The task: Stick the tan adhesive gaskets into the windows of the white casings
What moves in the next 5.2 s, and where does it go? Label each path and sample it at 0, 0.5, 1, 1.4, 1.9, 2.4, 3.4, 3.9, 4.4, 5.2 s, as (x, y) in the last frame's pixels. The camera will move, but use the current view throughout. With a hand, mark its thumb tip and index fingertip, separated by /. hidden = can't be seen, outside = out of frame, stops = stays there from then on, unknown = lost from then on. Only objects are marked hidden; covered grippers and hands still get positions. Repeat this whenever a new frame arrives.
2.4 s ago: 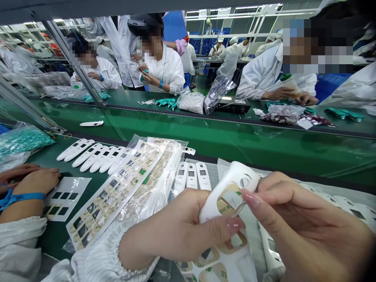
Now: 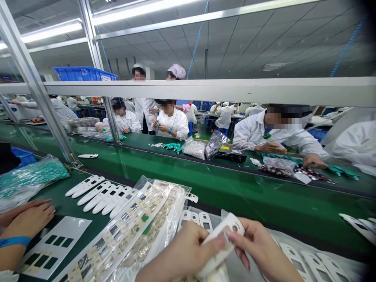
white plastic casing: (219, 244) (152, 170) stops
sheet of tan adhesive gaskets: (216, 274) (195, 236) (196, 225) (198, 225) (205, 234) (212, 232) (216, 232) (210, 222) (169, 216) (167, 217)
tan adhesive gasket: hidden hidden hidden hidden hidden hidden (219, 245) (224, 217) (227, 202) (217, 193)
left hand: (221, 232)/(215, 257) (192, 208)/(189, 196) (189, 209)/(189, 186) (193, 217)/(193, 187) (203, 236)/(205, 211) (200, 234)/(219, 241) (211, 242)/(214, 237) (217, 259)/(203, 217) (161, 181)/(154, 169) (168, 184)/(171, 180)
right hand: (225, 233)/(228, 240) (224, 211)/(221, 209) unknown

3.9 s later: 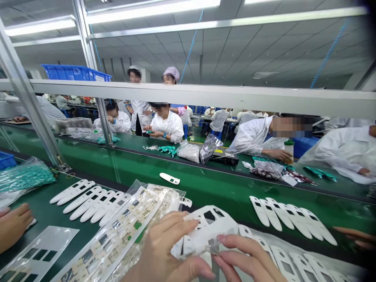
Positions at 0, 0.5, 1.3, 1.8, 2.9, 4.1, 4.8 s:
white plastic casing: (201, 238) (201, 238) (203, 232) (212, 239) (224, 262) stops
sheet of tan adhesive gaskets: (206, 231) (164, 224) (162, 225) (233, 265) outside outside outside
tan adhesive gasket: (219, 224) (221, 207) (211, 198) (242, 192) (240, 271) (231, 268) (231, 269)
left hand: (213, 271)/(199, 225) (156, 187)/(149, 174) (163, 191)/(166, 186) (229, 263)/(231, 263) outside outside outside

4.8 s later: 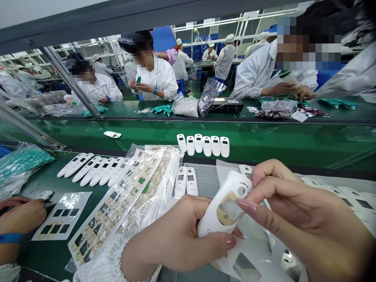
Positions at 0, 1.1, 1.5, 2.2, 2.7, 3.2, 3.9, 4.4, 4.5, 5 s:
white plastic casing: (223, 211) (219, 209) (218, 208) (218, 207) (218, 206) (220, 207) (218, 206) (216, 209) (217, 210) (218, 210)
sheet of tan adhesive gaskets: (258, 255) (249, 241) (246, 236) (244, 228) (243, 229) (244, 238) (240, 242) (238, 248) (238, 249) (241, 251)
tan adhesive gasket: (230, 209) (226, 209) (225, 207) (223, 206) (224, 206) (225, 208) (225, 206) (223, 208) stops
right hand: (239, 206)/(245, 209) (242, 200)/(240, 205) (246, 200)/(243, 195) (239, 205)/(240, 201) (235, 208)/(242, 203) (239, 204)/(239, 208) (240, 207)/(240, 215) (240, 200)/(240, 206) (241, 200)/(240, 204) (239, 199)/(237, 202)

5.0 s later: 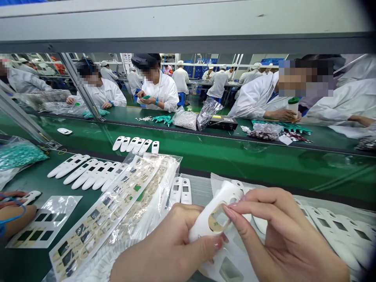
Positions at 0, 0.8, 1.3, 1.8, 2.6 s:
white plastic casing: (214, 218) (214, 219) (214, 216) (213, 213) (202, 211)
sheet of tan adhesive gaskets: (232, 255) (235, 258) (240, 255) (239, 253) (232, 256)
tan adhesive gasket: (219, 217) (221, 218) (220, 214) (218, 212) (204, 193)
left hand: (228, 237)/(219, 257) (224, 240)/(224, 242) (228, 234)/(228, 250) (221, 234)/(221, 225) (218, 214)/(223, 233)
right hand: (232, 208)/(230, 210) (235, 209)/(235, 213) (241, 206)/(242, 206) (234, 209)/(237, 213) (220, 198)/(219, 177)

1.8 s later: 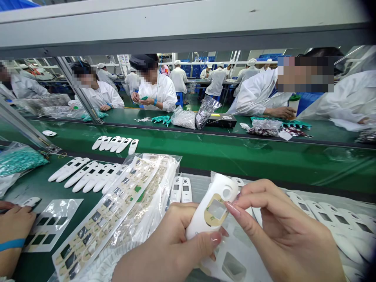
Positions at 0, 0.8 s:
white plastic casing: (211, 211) (201, 209)
sheet of tan adhesive gaskets: (238, 251) (230, 254)
tan adhesive gasket: (216, 210) (202, 191)
left hand: (219, 232)/(220, 223) (216, 212)/(222, 231)
right hand: (232, 207)/(234, 211) (218, 196)/(217, 175)

